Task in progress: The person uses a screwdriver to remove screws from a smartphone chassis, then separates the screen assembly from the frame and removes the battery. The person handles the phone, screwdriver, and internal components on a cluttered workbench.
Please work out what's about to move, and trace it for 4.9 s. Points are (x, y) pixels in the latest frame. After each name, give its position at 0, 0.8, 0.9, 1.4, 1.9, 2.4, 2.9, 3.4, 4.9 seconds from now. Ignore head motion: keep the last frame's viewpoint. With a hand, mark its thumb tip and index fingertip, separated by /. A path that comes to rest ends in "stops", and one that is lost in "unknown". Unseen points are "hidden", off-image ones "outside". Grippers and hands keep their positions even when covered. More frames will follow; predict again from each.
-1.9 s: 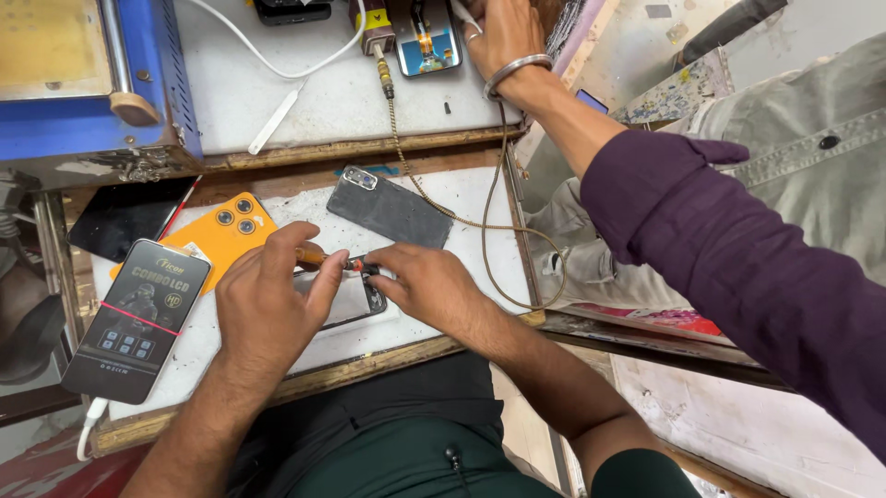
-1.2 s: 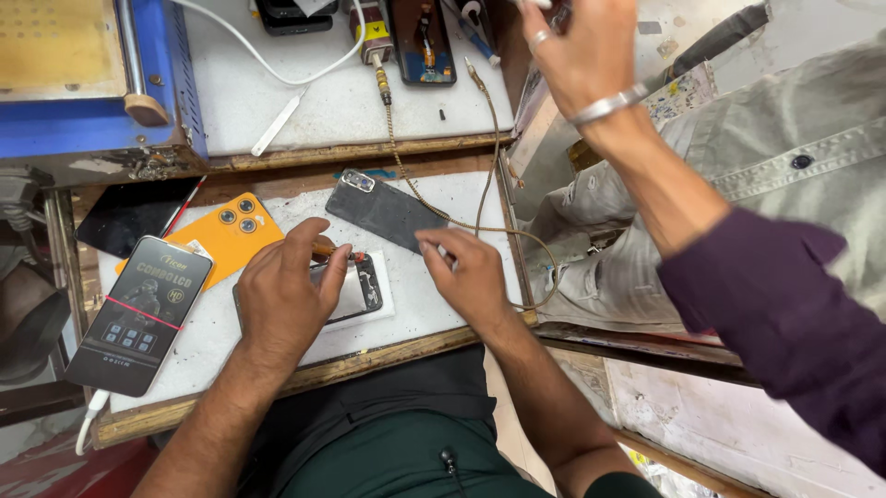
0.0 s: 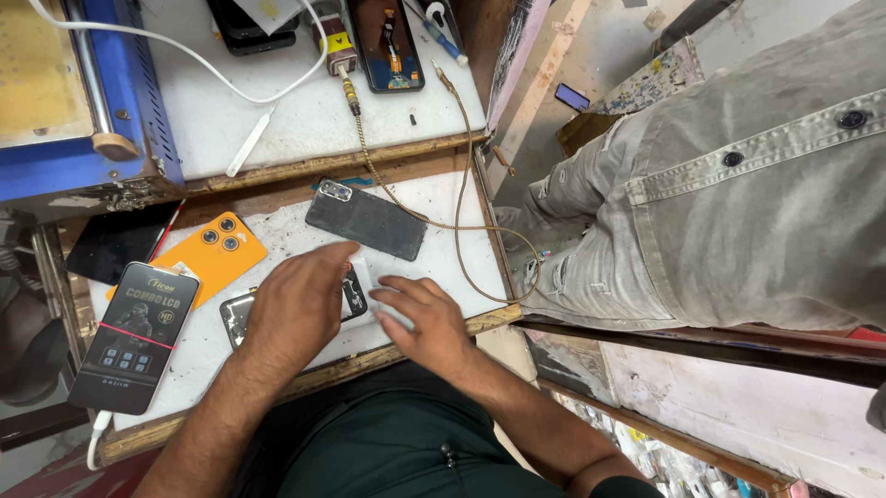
left hand: (339, 275)/(348, 247) (352, 258)/(358, 228) (346, 263)/(365, 228) (367, 261)/(370, 233) (368, 264)/(363, 237) (355, 261)/(355, 233) (352, 259)/(347, 231) (351, 263)/(351, 228) (292, 260)/(252, 230)
right hand: (380, 315)/(376, 296) (370, 328)/(371, 317) (371, 327)/(375, 318) (373, 326)/(372, 317) (373, 327)/(369, 316) (373, 325)/(373, 318) (374, 326)/(369, 316) (374, 326)/(371, 317) (355, 275)/(361, 270)

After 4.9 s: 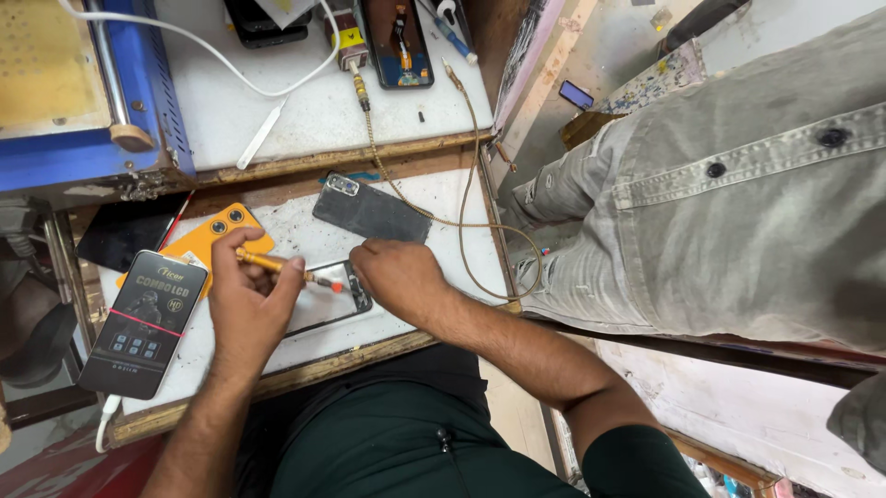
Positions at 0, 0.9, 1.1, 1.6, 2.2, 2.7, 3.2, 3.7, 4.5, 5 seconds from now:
orange precision screwdriver: (287, 268) (305, 281) (309, 280) (318, 289) (331, 295) (330, 296) (337, 293) (338, 298) hidden hidden
left hand: (302, 255)/(263, 225) (317, 268)/(284, 239) (319, 275)/(286, 245) (335, 288)/(308, 266) (348, 293)/(326, 272) (350, 296)/(325, 276) (354, 291)/(333, 272) (355, 295)/(334, 275) (369, 302)/(384, 276) (369, 299)/(381, 275)
right hand: (360, 270)/(365, 266) (391, 238)/(392, 229) (419, 217)/(410, 210) (600, 266)/(593, 274) (366, 324)/(359, 252) (369, 324)/(365, 257) stops

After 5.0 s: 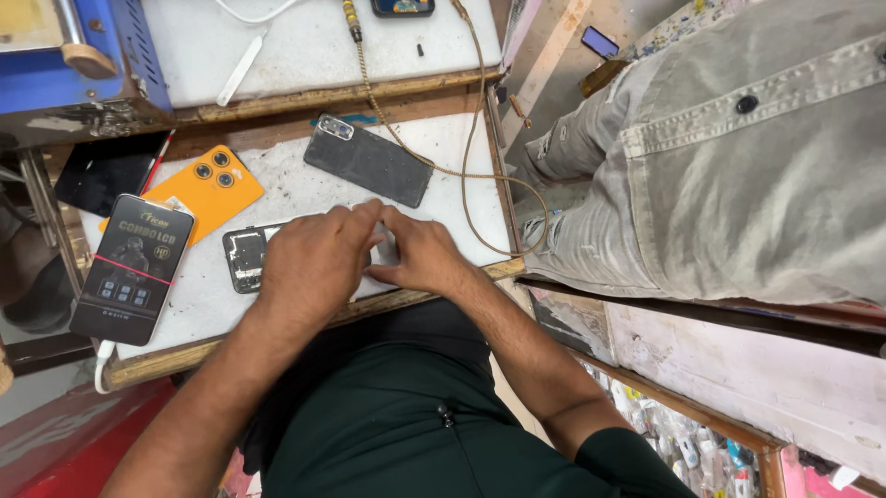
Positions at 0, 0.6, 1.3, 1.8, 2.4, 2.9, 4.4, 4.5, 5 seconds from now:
left hand: (363, 245)/(375, 219) (360, 245)/(388, 225) (367, 238)/(368, 212) (343, 244)/(318, 214) (348, 260)/(327, 235) (351, 284)/(362, 256) (365, 287)/(372, 261) (364, 278)/(374, 254) (368, 280)/(378, 267)
right hand: (369, 275)/(367, 210) (379, 258)/(376, 234) (376, 254)/(376, 233) (375, 256)/(373, 242) (401, 184)/(404, 172) (377, 276)/(344, 228) (358, 273)/(331, 220) stops

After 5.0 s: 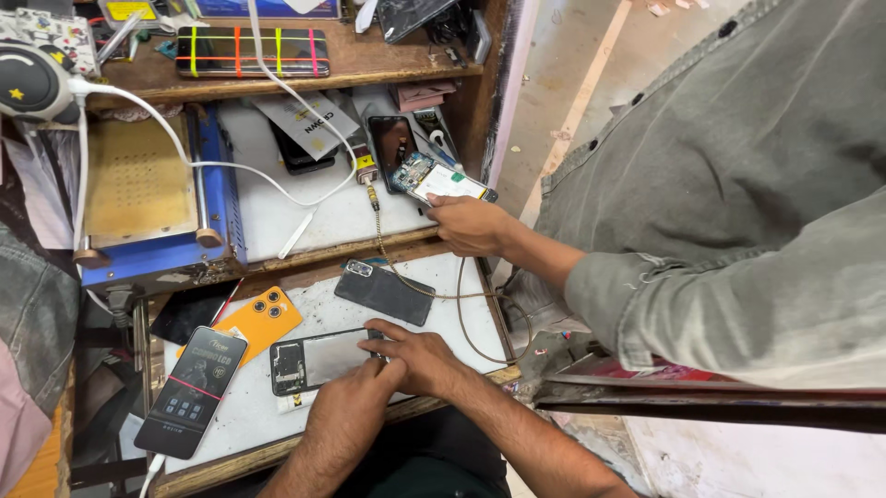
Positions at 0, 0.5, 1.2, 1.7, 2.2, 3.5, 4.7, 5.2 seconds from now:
orange precision screwdriver: hidden hidden hidden hidden hidden (312, 368) (346, 368) (359, 371)
left hand: (382, 387)/(390, 375) (383, 388)/(391, 375) (369, 380)/(375, 367) (383, 375)/(381, 359) (384, 374)/(382, 359) (333, 362)/(310, 352) (360, 367)/(347, 350) (365, 371)/(356, 353)
right hand: (374, 378)/(350, 339) (375, 379)/(348, 340) (386, 380)/(381, 361) (388, 379)/(387, 365) (391, 385)/(382, 365) (380, 385)/(377, 374) (393, 376)/(373, 335) (384, 383)/(369, 329)

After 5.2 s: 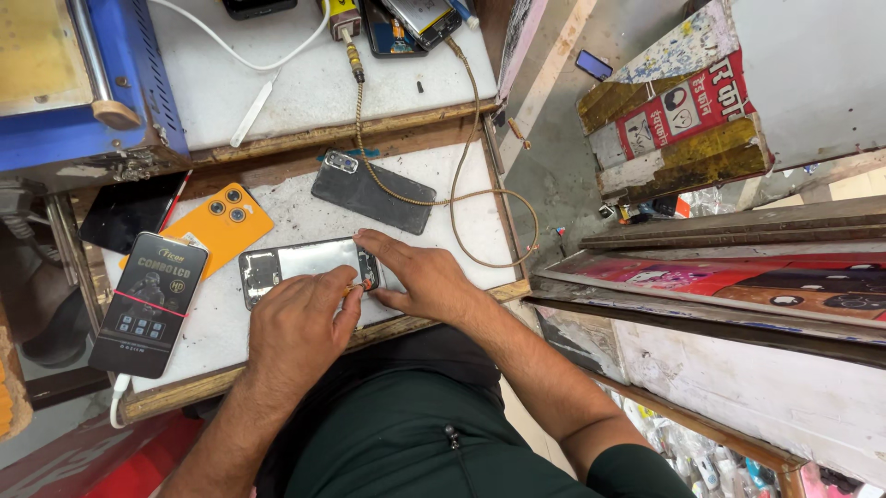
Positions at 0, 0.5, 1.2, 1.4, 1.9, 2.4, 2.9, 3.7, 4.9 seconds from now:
orange precision screwdriver: (350, 290) hidden hidden hidden hidden hidden hidden (331, 283) (271, 272)
left hand: (358, 290)/(346, 271) (368, 308)/(383, 284) (378, 304)/(393, 285) (379, 295)/(392, 285) (381, 305)/(393, 283) (373, 301)/(390, 281) (370, 299)/(390, 274) (354, 282)/(330, 259) (275, 247)/(247, 238)
right hand: (379, 296)/(360, 236) (384, 294)/(363, 237) (382, 293)/(361, 249) (374, 296)/(355, 259) (387, 295)/(364, 252) (391, 297)/(387, 274) (392, 294)/(389, 271) (381, 296)/(379, 283) (384, 297)/(383, 289)

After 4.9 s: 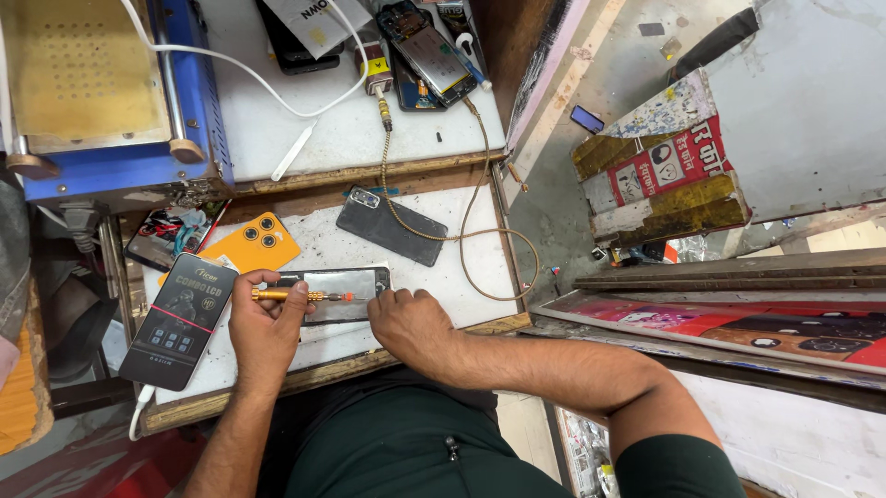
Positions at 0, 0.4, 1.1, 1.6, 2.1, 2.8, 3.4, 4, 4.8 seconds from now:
orange precision screwdriver: (300, 295) (303, 294) (305, 292) (260, 299) (273, 253) (306, 215) (305, 226) stops
opened smartphone chassis with silver interior: (325, 295) (325, 295) (325, 295) (325, 295) (325, 295) (325, 295) (335, 296) (333, 299) (345, 266)
left hand: (308, 273)/(282, 263) (308, 272)/(282, 263) (308, 274)/(282, 260) (258, 289)/(225, 283) (274, 247)/(266, 242) (315, 219)/(315, 208) (334, 295)/(318, 267) (336, 326)/(323, 272) (349, 267)/(317, 225)
right hand: (396, 323)/(396, 316) (395, 324)/(395, 317) (434, 228)/(425, 222) (415, 290)/(409, 276) (399, 301)/(394, 279) (383, 324)/(377, 284) (381, 325)/(375, 287) (381, 326)/(371, 290) (388, 318)/(370, 286)

